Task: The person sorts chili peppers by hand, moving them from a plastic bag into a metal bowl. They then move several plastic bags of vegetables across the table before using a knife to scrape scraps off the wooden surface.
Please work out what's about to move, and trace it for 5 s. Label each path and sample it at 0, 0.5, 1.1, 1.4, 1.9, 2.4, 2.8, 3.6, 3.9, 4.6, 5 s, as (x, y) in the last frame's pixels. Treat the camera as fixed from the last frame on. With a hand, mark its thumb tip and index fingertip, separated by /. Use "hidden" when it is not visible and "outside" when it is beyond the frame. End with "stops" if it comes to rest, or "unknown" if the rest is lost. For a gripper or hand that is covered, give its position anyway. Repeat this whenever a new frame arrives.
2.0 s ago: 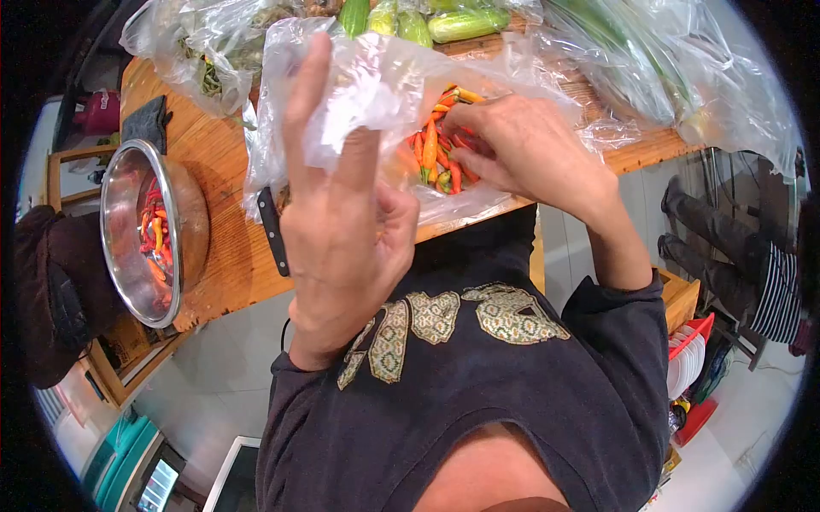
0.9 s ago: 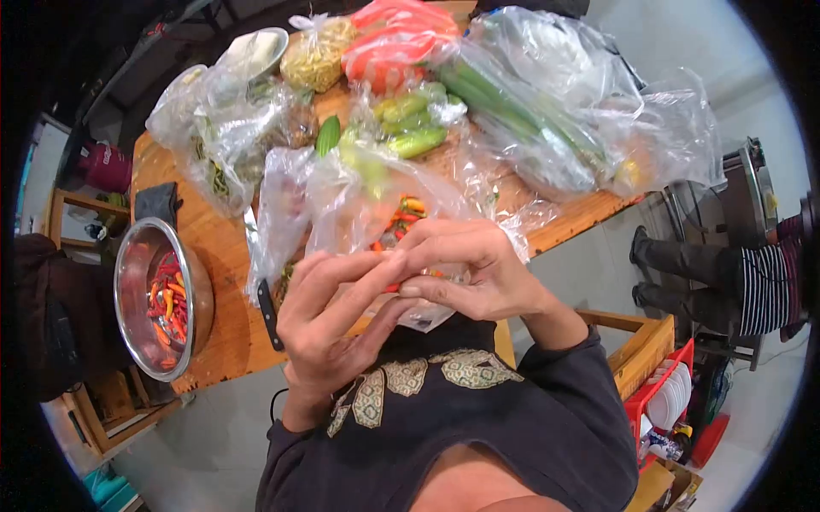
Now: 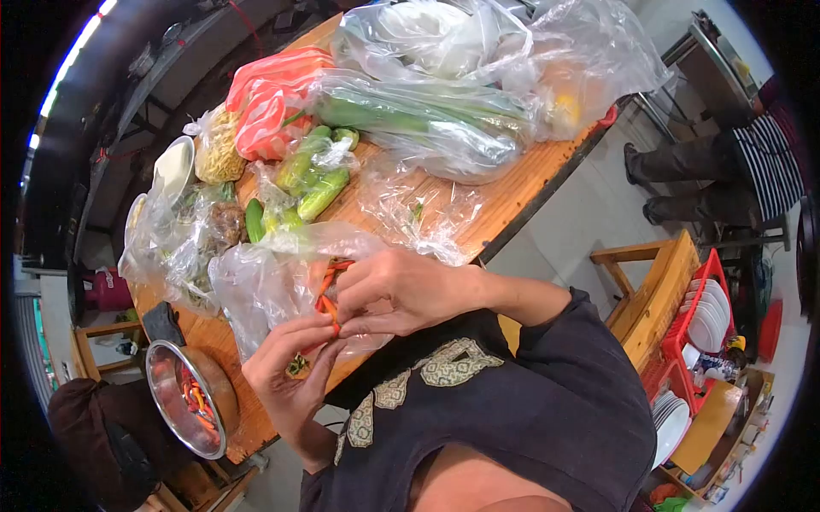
red chili pepper: (336, 323) (293, 400) hidden hidden hidden hidden hidden hidden hidden hidden hidden
large translucent carrier bag of groceries: (587, 70) (587, 70) (587, 70) (587, 70) (561, 124) (544, 119) (537, 105) (530, 105) (527, 110) (547, 151) (548, 122)
small thin plastic bag of chilies: hidden hidden hidden hidden hidden hidden hidden (595, 104) (595, 104) (571, 109) (596, 100)
left hand: (334, 339)/(328, 331) (296, 404)/(281, 400) (182, 407)/(175, 400) (168, 298)/(156, 252) (499, 125)/(538, 100) (508, 111)/(539, 106) (496, 116)/(529, 82) (478, 126)/(510, 95) (470, 132)/(502, 103) (524, 162)/(535, 148) (495, 169)/(559, 114)
right hand: (354, 336)/(347, 322) (375, 373)/(362, 368) (456, 192)/(424, 186) (608, 49)/(624, 12) (571, 147)/(571, 133) (582, 150)/(584, 113) (584, 143)/(578, 101) (596, 115)/(589, 102) (605, 117)/(600, 108) (583, 126)/(580, 97) (619, 92)/(612, 72)

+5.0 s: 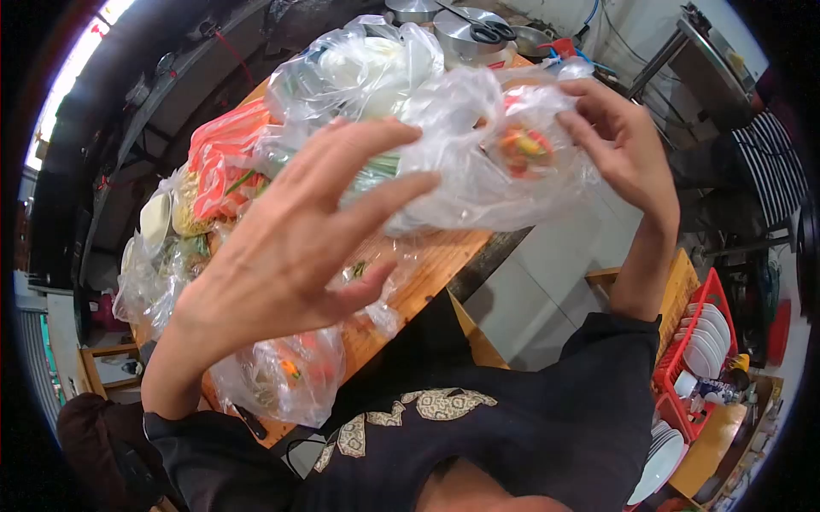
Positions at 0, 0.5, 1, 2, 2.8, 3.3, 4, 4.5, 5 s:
large translucent carrier bag of groceries: (493, 160) (378, 290) stops
small thin plastic bag of chilies: (532, 134) (304, 459) (297, 450) (286, 438) (261, 452) (239, 446) (186, 402) (172, 392) (168, 383)
left hand: (370, 256)/(430, 186) (311, 487)/(281, 457) (305, 457)/(287, 450) (275, 435)/(261, 428) (235, 435)/(230, 431) (225, 453)/(223, 456) (170, 405)/(158, 384) (130, 378)/(110, 350) (82, 388)/(94, 376)
right hand: (561, 119)/(555, 93) (331, 462)/(296, 434) (314, 451)/(288, 447) (290, 443)/(266, 431) (260, 450)/(249, 446) (269, 453)/(253, 451) (158, 395)/(155, 385) (95, 375)/(92, 356) (108, 340)/(111, 305)

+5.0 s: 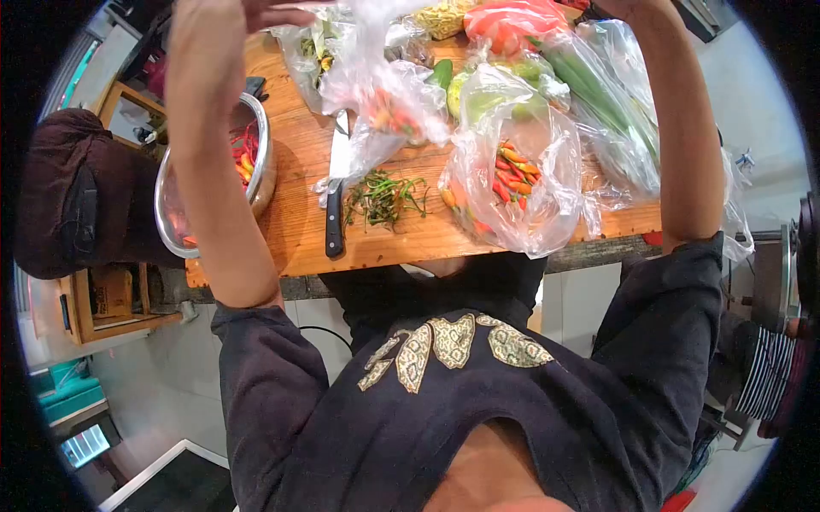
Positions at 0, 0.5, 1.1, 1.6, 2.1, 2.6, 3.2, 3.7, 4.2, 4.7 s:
small thin plastic bag of chilies: (382, 77) (396, 44) (398, 63) (475, 14) (546, 80) (522, 96) (514, 91) (515, 96) (527, 103) (516, 103)
handful of red and orange chilies: hidden hidden hidden hidden hidden (524, 107) (519, 118) (559, 104) (515, 190) (518, 197)
left hand: outside (322, 26)/(361, 6) (296, 41)/(339, 34) outside (518, 87)/(501, 62) (494, 98)/(486, 85) (469, 73)/(485, 67) (496, 99)/(494, 88) (495, 89)/(494, 83) (485, 98)/(471, 83)
right hand: outside outside outside outside (618, 80)/(625, 43) (539, 127)/(538, 105) (512, 126)/(519, 95) (564, 113)/(554, 93) (547, 193)/(536, 175) (517, 141)/(519, 114)

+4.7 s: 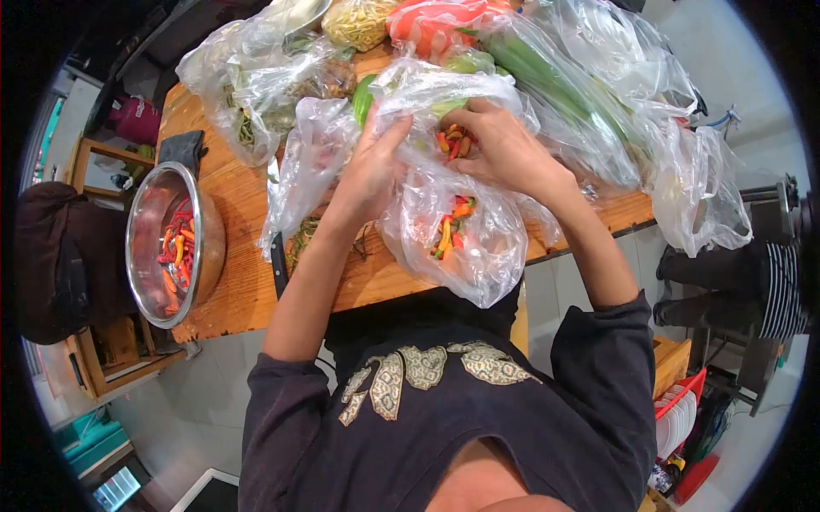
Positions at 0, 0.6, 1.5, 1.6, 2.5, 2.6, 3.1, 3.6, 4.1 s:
small thin plastic bag of chilies: (448, 113) (460, 128) (457, 112) (459, 112) (461, 117) (461, 118) (451, 111) (457, 106) (461, 90)
handful of red and orange chilies: (452, 142) (472, 150) (460, 150) (452, 155) (487, 212) (481, 265) (447, 242) (447, 242) hidden
few small red chilies: hidden hidden hidden hidden (454, 147) (454, 147) (454, 147) (449, 146) (449, 246)
left hand: (407, 118)/(397, 99) (411, 142)/(422, 123) (425, 171)/(408, 92) (426, 174)/(413, 92) (428, 171)/(406, 88) (427, 171)/(405, 89) (431, 170)/(406, 89) (428, 167)/(411, 87) (429, 111)/(403, 58)
right hand: (454, 157)/(453, 125) (471, 155)/(454, 129) (470, 158)/(464, 143) (470, 157)/(461, 140) (482, 232)/(470, 212) (487, 285)/(475, 267) (473, 138)/(463, 129) (460, 153)/(453, 133) (474, 249)/(448, 222)

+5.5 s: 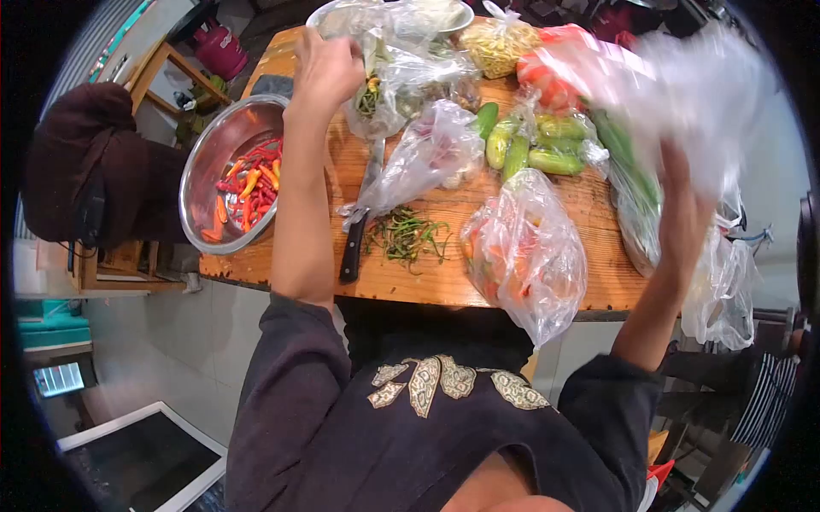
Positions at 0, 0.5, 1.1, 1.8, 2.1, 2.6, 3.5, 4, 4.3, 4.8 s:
small thin plastic bag of chilies: (673, 96) (374, 73) (373, 83) (357, 64) stops
red chili pepper: hidden hidden hidden (581, 250) (558, 247) (543, 226) hidden hidden hidden hidden
left hand: (351, 64)/(352, 46) (346, 59)/(338, 34) (333, 77)/(327, 42) (558, 256)/(591, 233) (546, 256)/(558, 238) (539, 245)/(552, 222) (202, 197)/(213, 180) (217, 193)/(226, 190) (236, 191)/(257, 177) (469, 302)/(517, 288)
right hand: (663, 150)/(667, 127) (368, 55)/(399, 44) (408, 54)/outside (587, 249)/(645, 161) (568, 258)/(584, 223) (556, 244)/(570, 240) (390, 64)/(384, 52) (412, 76)/(396, 61) (428, 81)/(400, 67) (581, 256)/(573, 259)

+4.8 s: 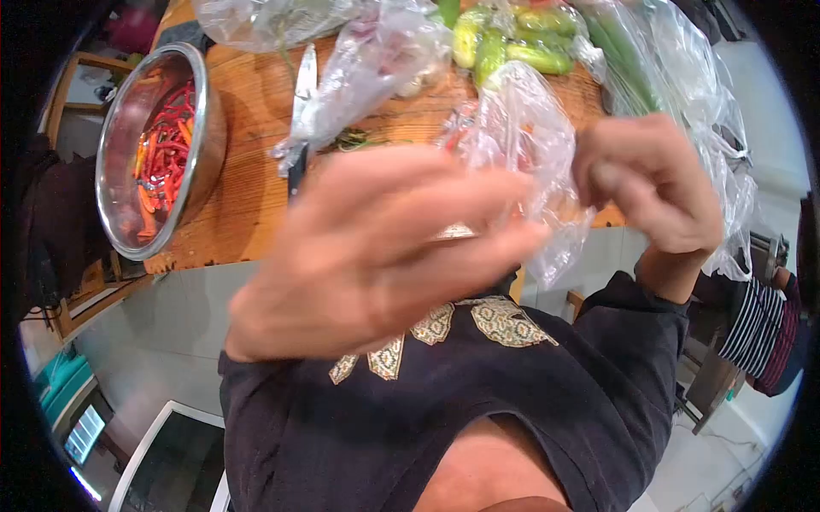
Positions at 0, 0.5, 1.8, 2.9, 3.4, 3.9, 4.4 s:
clear plastic bag of chili peppers: (519, 154) (509, 174) (496, 138) (506, 170) (526, 171) (523, 171) (508, 170)
left hand: (450, 257)/(519, 231) (455, 234)/(429, 210) (440, 109)/(468, 81) (459, 196)/(482, 119) (477, 197)/(515, 161) (482, 209)/(502, 169) (461, 209)/(475, 165)
right hand: (600, 179)/(586, 181) (557, 231)/(559, 138) (524, 145)/(530, 95) (546, 218)/(553, 207) (535, 215)/(527, 168) (526, 216)/(523, 158) (512, 193)/(519, 167)

